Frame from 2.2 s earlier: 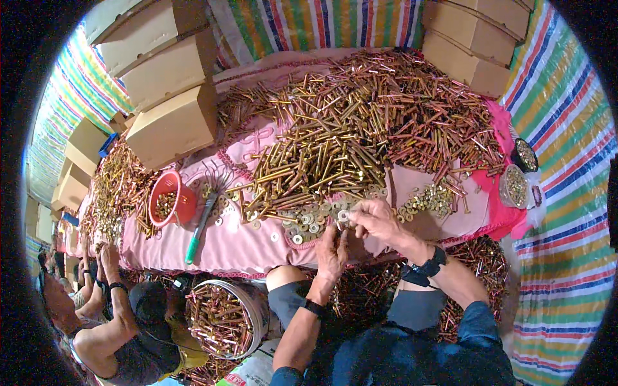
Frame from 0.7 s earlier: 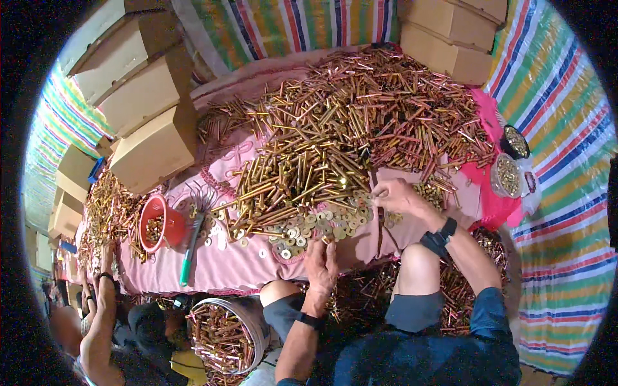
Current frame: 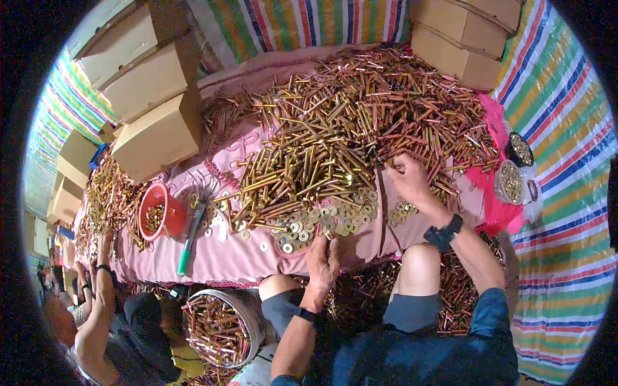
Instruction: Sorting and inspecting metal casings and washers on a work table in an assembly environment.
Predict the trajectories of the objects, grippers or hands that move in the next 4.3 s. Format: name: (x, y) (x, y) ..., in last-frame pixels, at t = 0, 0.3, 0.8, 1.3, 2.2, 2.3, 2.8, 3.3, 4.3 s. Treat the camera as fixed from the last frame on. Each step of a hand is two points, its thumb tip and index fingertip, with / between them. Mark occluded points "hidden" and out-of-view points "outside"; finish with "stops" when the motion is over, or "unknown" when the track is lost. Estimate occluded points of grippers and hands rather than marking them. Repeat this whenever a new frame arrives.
copper-colored metal sleeve: (390, 164) (360, 197) (342, 220) hidden hidden hidden hidden hidden hidden
small gold nut: hidden hidden hidden hidden hidden hidden (335, 221) (326, 231) (325, 234)
left hand: (335, 239)/(335, 236) (333, 239)/(332, 237) (334, 239)/(333, 230) (329, 246)/(330, 233) (328, 238)/(328, 237) (328, 240)/(330, 238) (332, 243)/(331, 234) (329, 241)/(333, 234) (336, 251)/(336, 234)
right hand: (390, 169)/(393, 161) (361, 199)/(362, 185) (343, 226)/(344, 200) (326, 235)/(317, 219) (403, 194)/(405, 194) (402, 193)/(406, 191) (346, 225)/(339, 220) (336, 235)/(330, 230) (334, 237)/(331, 231)

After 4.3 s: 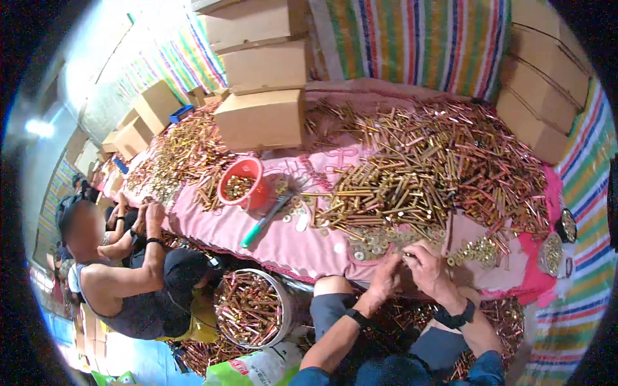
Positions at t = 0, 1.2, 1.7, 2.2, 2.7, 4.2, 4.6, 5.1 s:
gold metal bolt: (402, 256) (400, 258) (403, 260) (410, 263) (405, 284) hidden hidden hidden
gold metal bolt: hidden hidden hidden hidden hidden hidden (390, 252) (412, 262)
left hand: (397, 273)/(404, 258) (399, 270)/(401, 263) (400, 268)/(399, 264) (409, 268)/(406, 263) (355, 258)/(344, 248) (359, 234)/(358, 230) (395, 261)/(394, 255) (410, 271)/(410, 265)
right hand: (409, 257)/(409, 251) (401, 262)/(411, 252) (407, 264)/(410, 258) (415, 254)/(422, 253) (412, 275)/(416, 273) (391, 259)/(396, 255) (425, 256)/(423, 258) (427, 256)/(425, 256)

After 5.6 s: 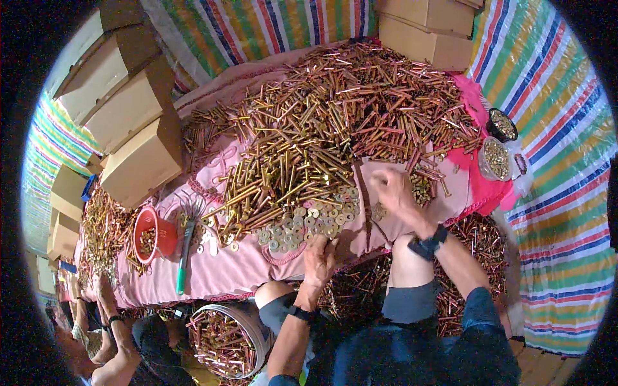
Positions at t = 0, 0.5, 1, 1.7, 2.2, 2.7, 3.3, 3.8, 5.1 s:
copper-colored metal sleeve: hidden hidden (353, 185) (338, 211) hidden hidden hidden hidden hidden
left hand: (335, 241)/(329, 246) (332, 241)/(329, 225) (339, 239)/(333, 230) (338, 238)/(334, 231) (335, 242)/(328, 229) (332, 238)/(328, 236) (333, 236)/(328, 237) (334, 237)/(328, 239) (334, 248)/(331, 241)
right hand: (373, 181)/(374, 175) (382, 166)/(382, 159) (358, 185)/(357, 175) (340, 221)/(341, 186) (351, 227)/(348, 217) (385, 190)/(394, 190) (395, 186)/(398, 184) (387, 191)/(390, 189) (330, 237)/(329, 226)

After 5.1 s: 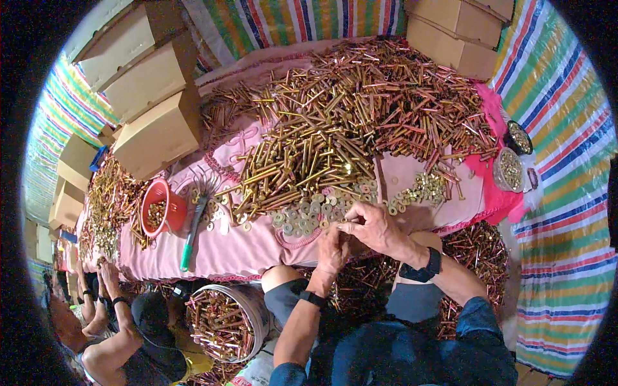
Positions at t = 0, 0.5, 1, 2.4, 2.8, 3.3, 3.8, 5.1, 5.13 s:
flat metal washer: hidden hidden hidden hidden (367, 204) (346, 221) hidden hidden hidden
left hand: (346, 238)/(344, 231) (346, 239)/(345, 230) (358, 239)/(356, 231) (349, 227)/(344, 230) (351, 227)/(344, 232) (350, 230)/(343, 235) (349, 227)/(340, 213) (350, 226)/(345, 231) (349, 225)/(344, 231)
right hand: (345, 226)/(345, 215) (342, 227)/(345, 218) (349, 207)/(360, 206) (363, 214)/(365, 203) (364, 204)/(365, 203) (348, 219)/(349, 215) (444, 177)/(445, 173) (358, 208)/(359, 177) (354, 208)/(355, 177)

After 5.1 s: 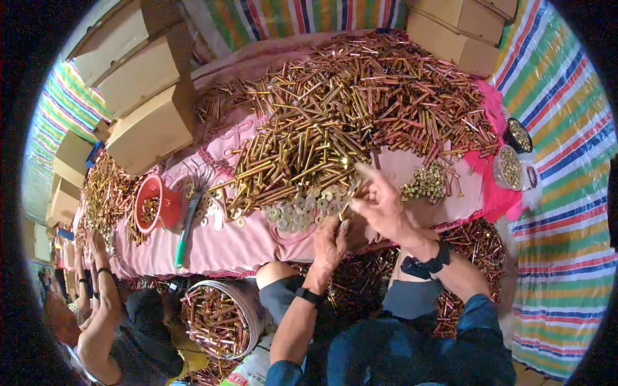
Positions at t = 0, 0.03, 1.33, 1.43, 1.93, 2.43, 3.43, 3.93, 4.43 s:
left hand: (347, 221)/(342, 226) (346, 221)/(341, 226) (336, 223)/(336, 208) (328, 220)/(331, 208) (338, 222)/(337, 213) (344, 221)/(340, 220) stops
right hand: (355, 203)/(357, 172) (352, 203)/(353, 172) (350, 206)/(348, 199) (352, 205)/(350, 197) (339, 218)/(345, 212) (403, 188)/(402, 184) (349, 216)/(342, 207) (352, 210)/(348, 203) (349, 215)/(344, 204)

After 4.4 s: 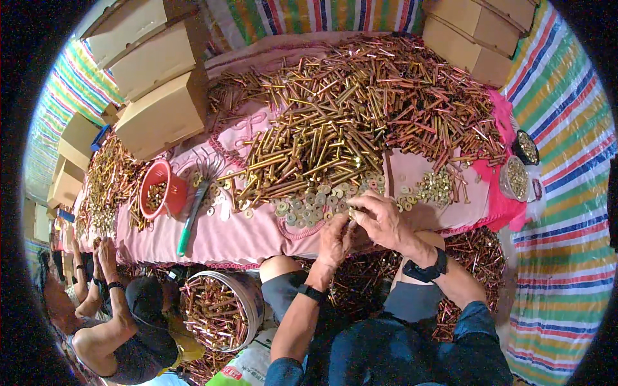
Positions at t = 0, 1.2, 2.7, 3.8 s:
gold metal bolt: (351, 217) (349, 222) (364, 238) hidden
left hand: (354, 223)/(351, 217) (346, 233)/(350, 222) (370, 244)/(366, 225) (351, 225)/(349, 216)
right hand: (357, 214)/(353, 203) (351, 218)/(354, 208) (364, 177)/(363, 169) (365, 224)/(367, 220)

